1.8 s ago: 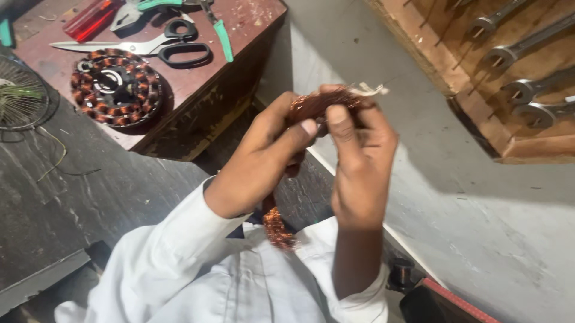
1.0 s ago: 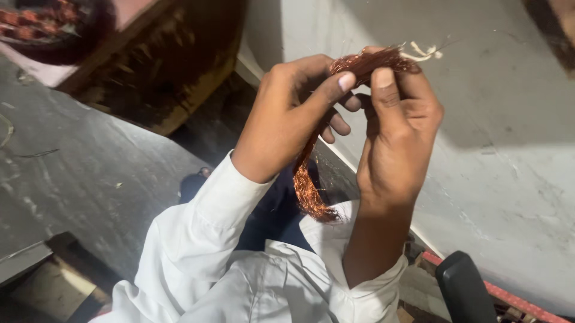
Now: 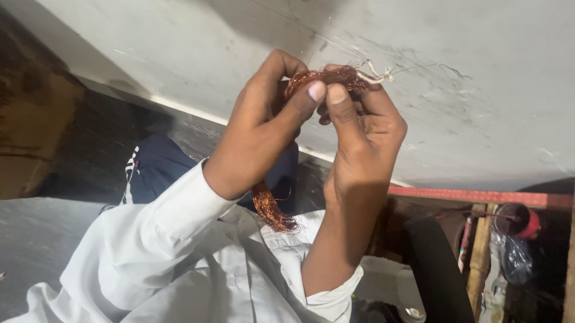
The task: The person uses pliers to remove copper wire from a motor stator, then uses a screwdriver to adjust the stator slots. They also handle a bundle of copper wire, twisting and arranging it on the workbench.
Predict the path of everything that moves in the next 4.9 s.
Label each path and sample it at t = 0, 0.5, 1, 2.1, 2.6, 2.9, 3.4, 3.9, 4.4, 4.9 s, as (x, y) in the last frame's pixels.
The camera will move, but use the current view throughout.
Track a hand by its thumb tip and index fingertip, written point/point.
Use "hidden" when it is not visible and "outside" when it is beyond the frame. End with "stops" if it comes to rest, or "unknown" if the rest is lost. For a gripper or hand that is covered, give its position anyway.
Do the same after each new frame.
copper wire bundle with white string: (296, 92) (338, 122) (306, 160) (211, 176) (153, 199) (116, 209) (70, 217) (88, 242) (77, 260) (125, 232)
left hand: (320, 88)/(308, 86) (355, 121)/(359, 112) (317, 109)/(321, 114) (197, 122)/(207, 134) (124, 132)/(138, 134) (71, 141)/(98, 147) (18, 162)/(43, 152) (69, 192)/(65, 174) (98, 209)/(113, 203) (128, 181)/(148, 176)
right hand: (334, 89)/(331, 74) (375, 119)/(378, 120) (341, 127)/(332, 118) (220, 117)/(217, 123) (146, 123)/(146, 129) (93, 132)/(97, 135) (49, 148)/(50, 140) (57, 172)/(67, 134) (105, 200)/(76, 186) (76, 227)/(43, 124)

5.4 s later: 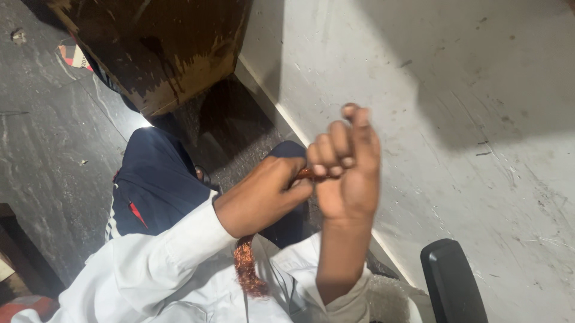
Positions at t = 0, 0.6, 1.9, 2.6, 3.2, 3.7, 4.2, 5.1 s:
copper wire bundle with white string: (270, 202) (266, 204) (244, 201) (267, 170) (246, 160) (253, 167) (299, 135) (248, 73)
left hand: (309, 184)/(297, 189) (304, 168)/(310, 184) (296, 154)/(288, 177) (284, 137)/(303, 175) (237, 100)/(245, 123) (233, 99)/(238, 104) (249, 106)/(256, 77) (273, 66)/(238, 11)
right hand: (366, 113)/(342, 110) (340, 172)/(307, 126) (321, 155)/(301, 148) (321, 124)/(314, 116) (259, 154)/(248, 123) (220, 165)/(251, 107) (291, 104)/(306, 115) (314, 66)/(270, 24)

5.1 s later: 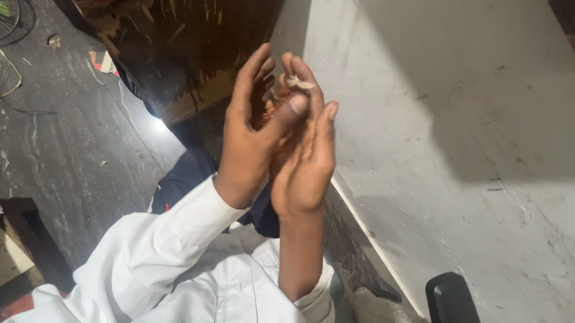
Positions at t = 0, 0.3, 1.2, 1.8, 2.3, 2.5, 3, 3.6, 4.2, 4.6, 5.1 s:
copper wire bundle with white string: (274, 106) (253, 25) outside outside outside outside outside outside outside outside outside
left hand: (298, 102)/(269, 47) (241, 26)/outside outside outside outside outside outside outside outside outside outside
right hand: (337, 107)/(297, 61) (298, 29)/outside outside outside outside outside outside outside outside outside outside

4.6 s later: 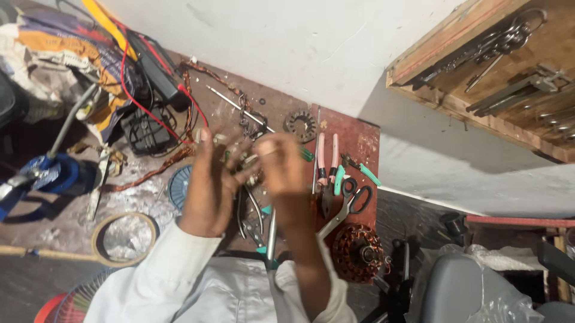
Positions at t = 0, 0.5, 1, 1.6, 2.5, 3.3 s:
copper wire bundle with white string: (267, 176) (205, 173) (200, 166) (218, 157) (263, 153) (250, 154)
dark scrap wire clump: (253, 124) (266, 123) (275, 122) (229, 153) (230, 128) (209, 139)
left hand: (201, 141)/(222, 129) (208, 144)/(218, 146) (188, 126)/(195, 155) (196, 124)/(229, 132) (185, 107)/(249, 110) (201, 107)/(239, 105)
right hand: (265, 148)/(261, 143) (269, 130)/(273, 130) (267, 133)/(283, 129) (227, 163)/(218, 143) (246, 143)/(257, 141) (230, 148)/(229, 143)

